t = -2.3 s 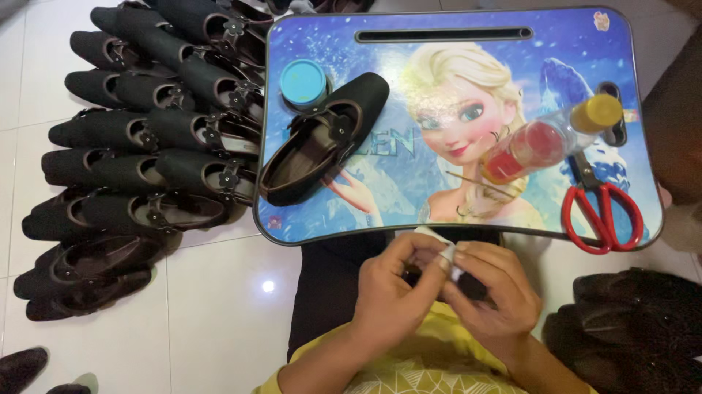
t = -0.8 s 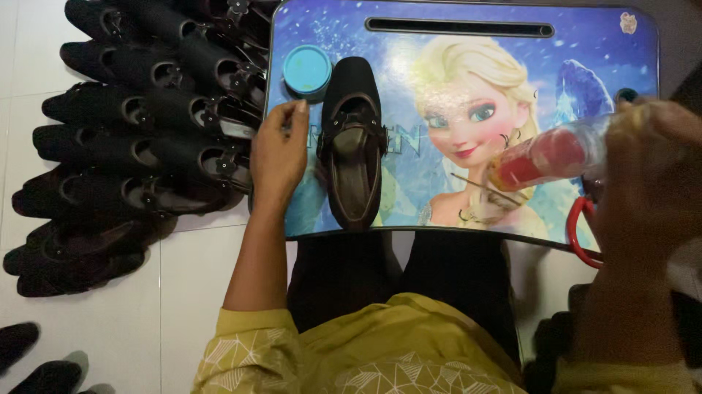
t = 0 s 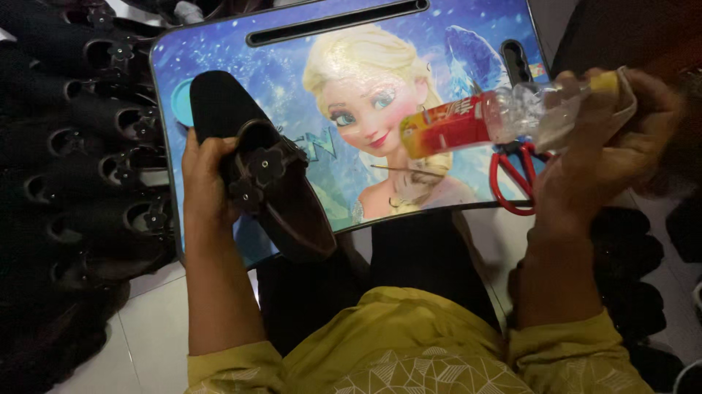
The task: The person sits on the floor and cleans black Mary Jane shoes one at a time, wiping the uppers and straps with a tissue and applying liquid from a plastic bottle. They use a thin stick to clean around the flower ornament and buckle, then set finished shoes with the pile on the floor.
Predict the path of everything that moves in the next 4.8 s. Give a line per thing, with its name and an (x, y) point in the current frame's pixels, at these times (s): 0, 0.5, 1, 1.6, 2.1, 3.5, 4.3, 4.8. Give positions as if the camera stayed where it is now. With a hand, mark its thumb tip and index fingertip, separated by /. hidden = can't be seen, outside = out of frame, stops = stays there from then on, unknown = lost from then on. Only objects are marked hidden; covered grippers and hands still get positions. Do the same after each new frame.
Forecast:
black Mary Jane shoe with flower strap: (261, 166) (322, 288) (351, 296) (357, 295) (342, 300) (377, 294) (342, 260) (339, 246)
white tissue: (625, 101) (530, 71) (381, 264) (387, 266) (389, 253) (383, 281) (397, 326) (366, 306)
plastic bottle with red label and yellow cap: (505, 116) (469, 101) (476, 94) stops
left hand: (227, 141)/(224, 115) (319, 290)/(332, 207) (380, 316)/(360, 245) (381, 319)/(367, 245) (296, 239)/(343, 213) (353, 225)/(380, 207) (337, 278)/(325, 227) (313, 261)/(325, 236)
right hand: (595, 100)/(620, 93) (523, 94)/(518, 70) (392, 286)/(383, 274) (398, 265)/(390, 261) (386, 230)/(374, 216) (399, 295)/(387, 289) (417, 360)/(393, 346) (372, 356)/(358, 296)

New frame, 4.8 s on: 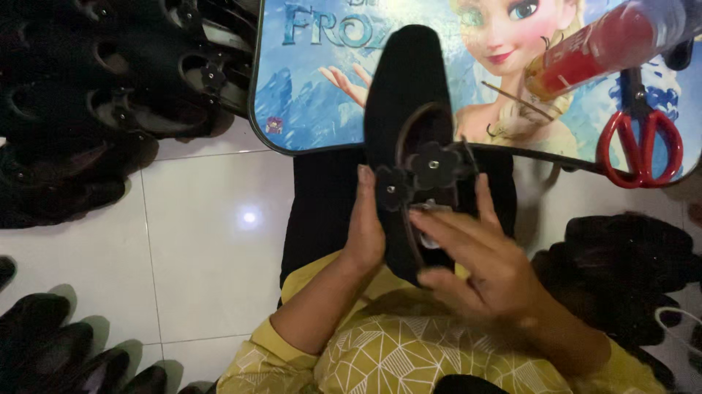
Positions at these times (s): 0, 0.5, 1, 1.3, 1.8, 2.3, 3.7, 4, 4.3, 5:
black Mary Jane shoe with flower strap: (415, 159) (447, 162) (438, 154) (423, 160) (432, 163) (430, 156) (448, 139) (450, 143) (442, 150) (444, 151)
white tissue: (432, 224) (425, 218) (418, 212) (415, 209) (427, 200) (614, 223) (444, 242) (479, 215) (460, 206) (466, 213)
left hand: (359, 176)/(371, 158) (413, 210)/(416, 147) (390, 195)/(412, 147) (354, 151)/(387, 144) (372, 140)/(420, 156) (369, 139)/(427, 146) (374, 125)/(404, 132) (382, 144)/(396, 168) (373, 149)/(404, 167) (380, 162)/(408, 136)
right hand: (425, 272)/(424, 212) (454, 216)/(446, 189) (423, 230)/(421, 175) (419, 294)/(402, 251) (413, 266)/(396, 228) (621, 222)/(613, 197) (449, 251)/(443, 230) (464, 196)/(484, 208) (458, 200)/(452, 184) (442, 205)/(456, 186)

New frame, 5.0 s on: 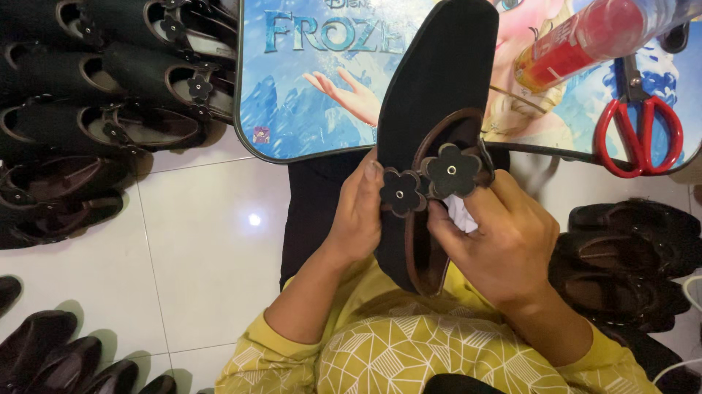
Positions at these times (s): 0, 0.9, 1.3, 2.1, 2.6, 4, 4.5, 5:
black Mary Jane shoe with flower strap: (435, 151) (441, 153) (418, 149) (391, 146) (379, 156) (386, 150) stops
white tissue: (461, 213) (500, 232) (518, 240) (422, 207) (397, 245) (453, 186) (440, 219) (415, 191)
left hand: (370, 166)/(399, 136) (387, 164)/(409, 136) (354, 160)/(371, 142) (366, 125)/(405, 115) (374, 162)/(409, 183) (322, 142)/(396, 126) (321, 139)/(391, 126) (327, 142)/(391, 135)
right hand: (436, 206)/(448, 186) (445, 203)/(450, 193) (512, 213)/(515, 218) (405, 224)/(418, 200) (410, 248)/(403, 233) (454, 171)/(458, 166) (421, 207)/(422, 199) (425, 195)/(422, 183)

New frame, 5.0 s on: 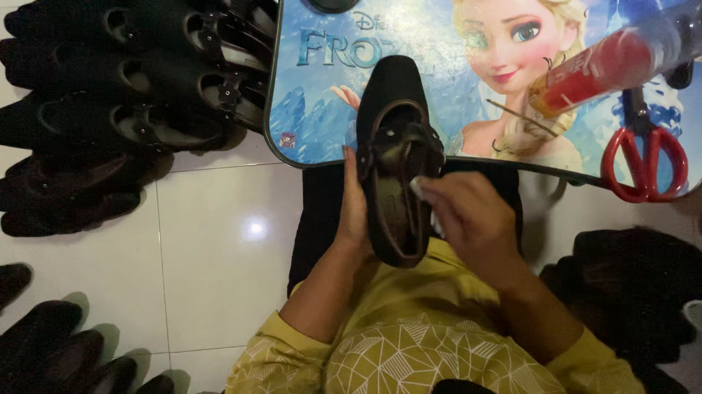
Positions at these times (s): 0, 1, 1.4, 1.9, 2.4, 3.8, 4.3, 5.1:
black Mary Jane shoe with flower strap: (397, 161) (460, 227) (534, 296) outside outside hidden hidden hidden
white tissue: (428, 202) (475, 299) (502, 352) outside outside (522, 340) (424, 250) (412, 234)
left hand: (344, 152)/(406, 149) (416, 186)/(423, 195) (527, 252)/(497, 278) (517, 159)/(508, 138) (504, 169)/(484, 144) (338, 177)/(337, 153) (193, 360)/(143, 377) (268, 391)/(214, 387)
right hand: (437, 207)/(436, 195) (483, 311)/(489, 300) (504, 359)/(502, 347) outside outside (530, 349)/(533, 334) (432, 245)/(424, 233) (415, 226)/(405, 216)

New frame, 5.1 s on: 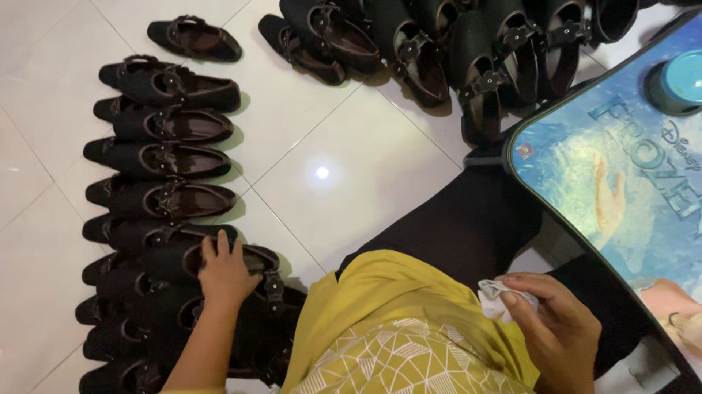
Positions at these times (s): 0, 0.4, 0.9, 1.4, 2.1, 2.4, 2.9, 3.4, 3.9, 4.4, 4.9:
black Mary Jane shoe with flower strap: (208, 264) (215, 265) (304, 173) outside (555, 164) (516, 194) (535, 192) (531, 177) (534, 227) (545, 291) (549, 293)
black Mary Jane shoe with flower strap: hidden hidden (314, 207) outside outside stops
white tissue: (499, 300) (489, 310) (478, 309) (504, 345) outside outside hidden hidden hidden hidden outside
left hand: (259, 277)/(236, 234) (248, 251)/(244, 247) (288, 157)/(321, 135) outside (609, 165)/(621, 159) (582, 191)/(613, 185) (582, 125)/(593, 79) (546, 134)/(547, 105) (525, 202)/(549, 163) (565, 319)/(610, 279) (574, 317)/(609, 277)
right hand: (507, 297)/(510, 282) (494, 307)/(495, 293) (478, 308)/(481, 297) (510, 348)/(515, 338) outside outside outside outside outside outside outside

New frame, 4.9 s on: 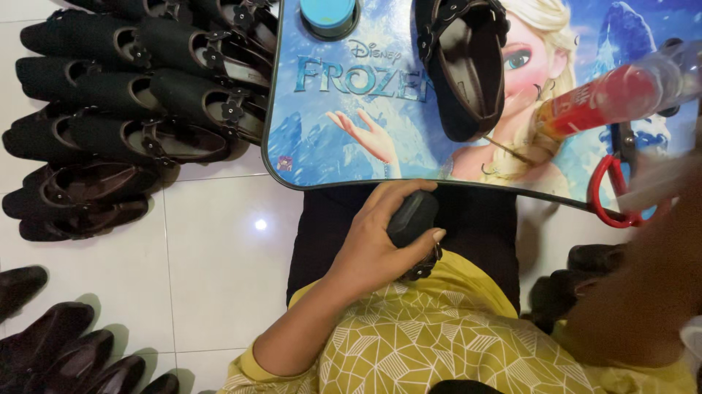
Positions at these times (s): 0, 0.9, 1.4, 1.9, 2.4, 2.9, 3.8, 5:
black Mary Jane shoe with flower strap: (415, 230) (411, 227) (380, 190) (394, 208) (388, 198) (355, 188) (331, 190) (284, 180)
white tissue: (653, 192) (449, 215) (479, 208) (403, 230) (408, 230) (453, 262) (430, 225) (406, 274)
left hand: (438, 236)/(430, 187) (421, 250)/(422, 180) (334, 170)/(343, 138) (350, 176)/(363, 148) (342, 172)/(357, 147) (289, 171)/(316, 150) (242, 174)/(280, 136) (284, 177)/(260, 152)
right hand: (636, 182)/(628, 174) (452, 187)/(447, 179) (495, 190)/(501, 180) (410, 236)/(401, 231) (423, 240)/(422, 224) (454, 264)/(436, 250) (433, 211)/(434, 210) (395, 241)/(383, 234)

